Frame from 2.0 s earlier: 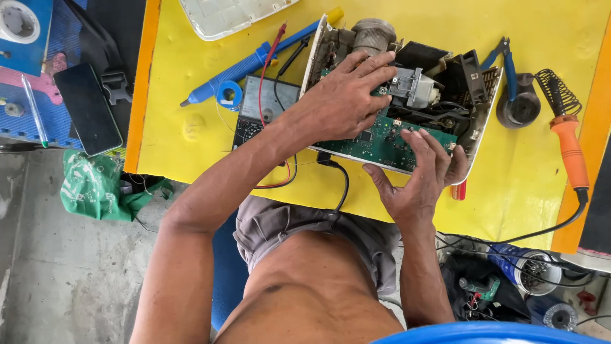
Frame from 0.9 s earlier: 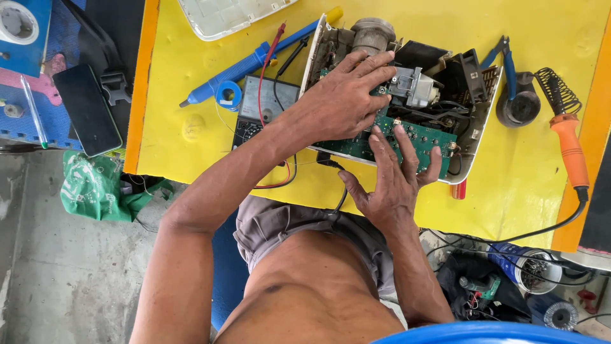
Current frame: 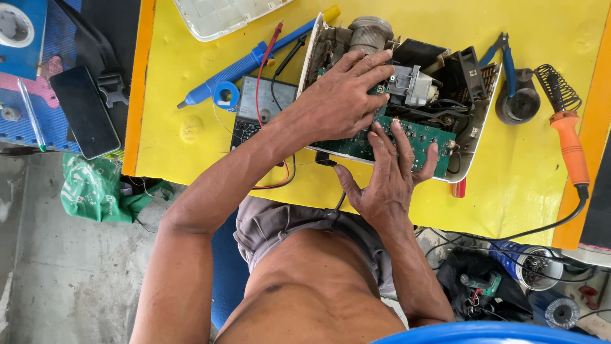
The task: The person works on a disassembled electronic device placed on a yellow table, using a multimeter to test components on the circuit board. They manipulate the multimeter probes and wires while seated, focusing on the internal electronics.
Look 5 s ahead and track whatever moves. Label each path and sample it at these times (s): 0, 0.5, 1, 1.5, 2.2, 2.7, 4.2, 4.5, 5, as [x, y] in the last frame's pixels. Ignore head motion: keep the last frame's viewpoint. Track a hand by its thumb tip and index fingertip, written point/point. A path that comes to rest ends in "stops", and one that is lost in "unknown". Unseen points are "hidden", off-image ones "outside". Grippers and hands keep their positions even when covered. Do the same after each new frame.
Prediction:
right hand: [338, 162]/[371, 138] [339, 163]/[374, 135] [340, 163]/[373, 136] [378, 164]/[419, 139] [379, 162]/[411, 139] [380, 163]/[411, 140] [379, 135]/[430, 90] [384, 124]/[427, 87] [387, 120]/[425, 87]

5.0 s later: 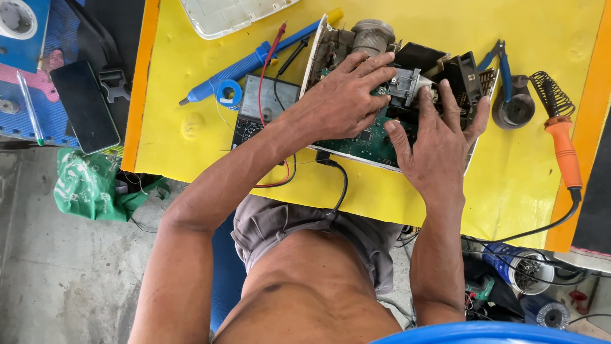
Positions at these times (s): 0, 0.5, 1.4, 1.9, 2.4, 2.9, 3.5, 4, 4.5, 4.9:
right hand: [388, 121]/[425, 90] [390, 121]/[426, 91] [396, 166]/[416, 145] [383, 165]/[418, 141] [377, 166]/[423, 143] [377, 163]/[429, 137] [378, 161]/[415, 139] [377, 162]/[418, 139] stops

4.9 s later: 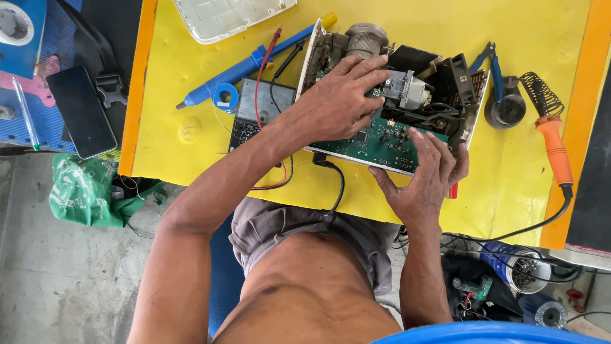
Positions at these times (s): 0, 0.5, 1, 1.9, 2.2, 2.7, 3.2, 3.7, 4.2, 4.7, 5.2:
left hand: [373, 116]/[377, 104] [373, 117]/[378, 102] [372, 118]/[377, 102] [384, 112]/[369, 113] [384, 106]/[358, 111] [386, 106]/[359, 112] [386, 105]/[353, 111] stops
right hand: [370, 163]/[414, 136] [369, 163]/[414, 139] [370, 160]/[410, 139] [336, 170]/[364, 140] [337, 167]/[362, 139] [334, 170]/[361, 139] [332, 169]/[361, 140] [322, 163]/[359, 132] [316, 157]/[362, 115] [309, 154]/[359, 113] [311, 152]/[360, 115]

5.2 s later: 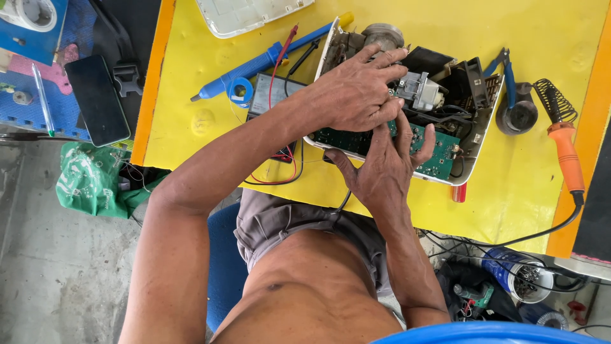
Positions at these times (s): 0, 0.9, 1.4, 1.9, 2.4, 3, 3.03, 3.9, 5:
right hand: [326, 148]/[377, 112] [329, 144]/[378, 110] [322, 184]/[342, 163] [313, 150]/[367, 110] [313, 143]/[367, 108] [303, 153]/[348, 113] [303, 152]/[347, 113] [306, 159]/[345, 118] [412, 150]/[419, 131]

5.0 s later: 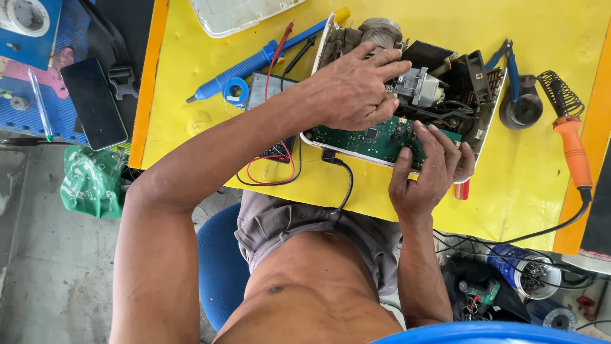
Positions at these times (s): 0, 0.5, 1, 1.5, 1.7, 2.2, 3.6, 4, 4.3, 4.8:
left hand: [399, 103]/[374, 107] [398, 104]/[381, 105] [397, 102]/[383, 103] stops
right hand: [408, 148]/[416, 129] [419, 153]/[430, 141] [417, 155]/[429, 142] [421, 158]/[428, 145] [427, 156]/[432, 141] [419, 153]/[434, 136] [411, 149]/[418, 136] [408, 149]/[417, 138] stops

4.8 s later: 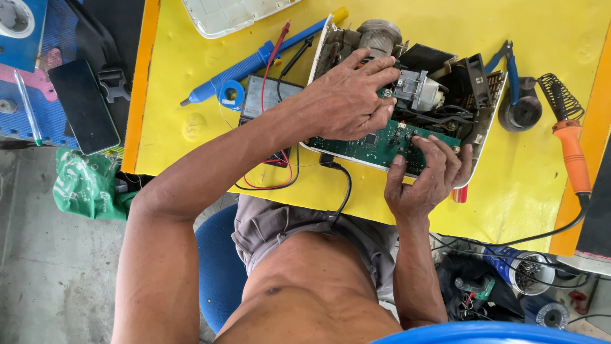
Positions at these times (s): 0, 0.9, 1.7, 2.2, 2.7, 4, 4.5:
right hand: [403, 156]/[417, 143] [403, 156]/[417, 143] [403, 156]/[417, 143] [408, 156]/[418, 145] [511, 151]/[511, 145] [467, 105]/[469, 106] [457, 96]/[462, 103]

